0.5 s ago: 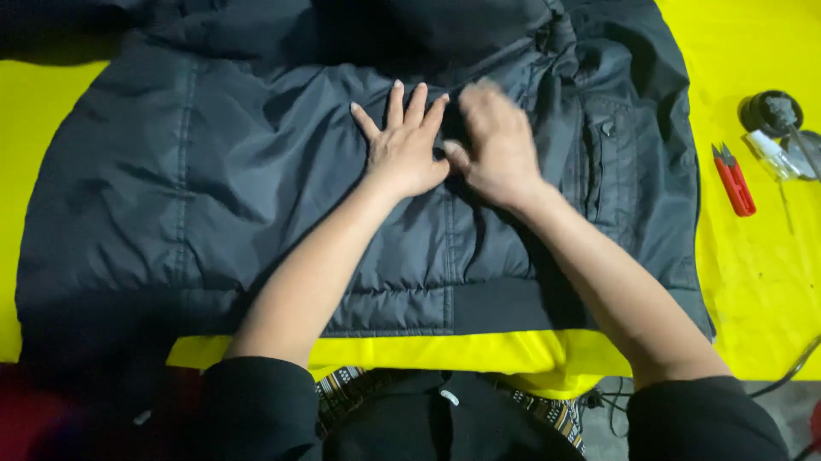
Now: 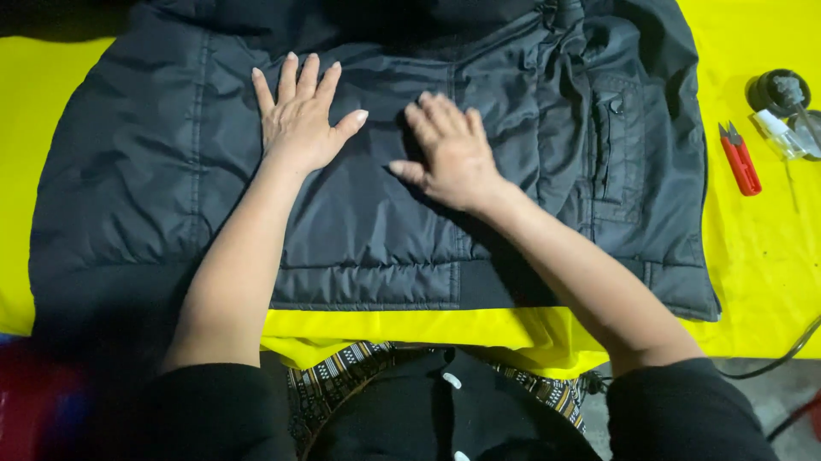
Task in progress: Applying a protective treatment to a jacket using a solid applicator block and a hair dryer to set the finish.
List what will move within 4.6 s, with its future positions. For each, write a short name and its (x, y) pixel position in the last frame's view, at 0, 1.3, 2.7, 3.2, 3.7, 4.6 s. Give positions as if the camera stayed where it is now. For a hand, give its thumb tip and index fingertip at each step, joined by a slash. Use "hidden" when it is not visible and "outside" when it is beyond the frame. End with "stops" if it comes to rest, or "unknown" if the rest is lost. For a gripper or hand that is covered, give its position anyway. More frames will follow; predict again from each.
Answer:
thin applicator stick with gray cloth tip: (807, 124) (807, 124) (527, 108) (436, 166) (448, 168) (484, 214)
left hand: (363, 111)/(335, 64) (388, 157)/(370, 102) (360, 168)/(345, 108) (356, 172)/(335, 108) (355, 169)/(336, 105) (342, 144)/(351, 118)
right hand: (403, 163)/(418, 105) (412, 279)/(394, 221) (518, 105)/(492, 77) (441, 166)/(412, 154) (453, 188)/(422, 168) (482, 230)/(452, 214)

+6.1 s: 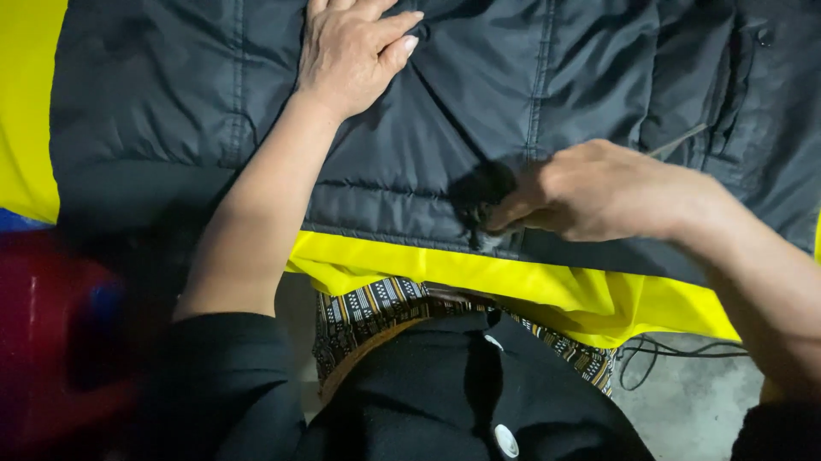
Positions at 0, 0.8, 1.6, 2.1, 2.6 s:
thin applicator stick with gray cloth tip: (577, 184) (422, 170) (620, 186) (581, 206) (523, 184)
right hand: (517, 220)/(472, 221) (400, 194)/(354, 201) (547, 217)/(510, 214) (529, 240)/(488, 239) (480, 216)/(437, 219)

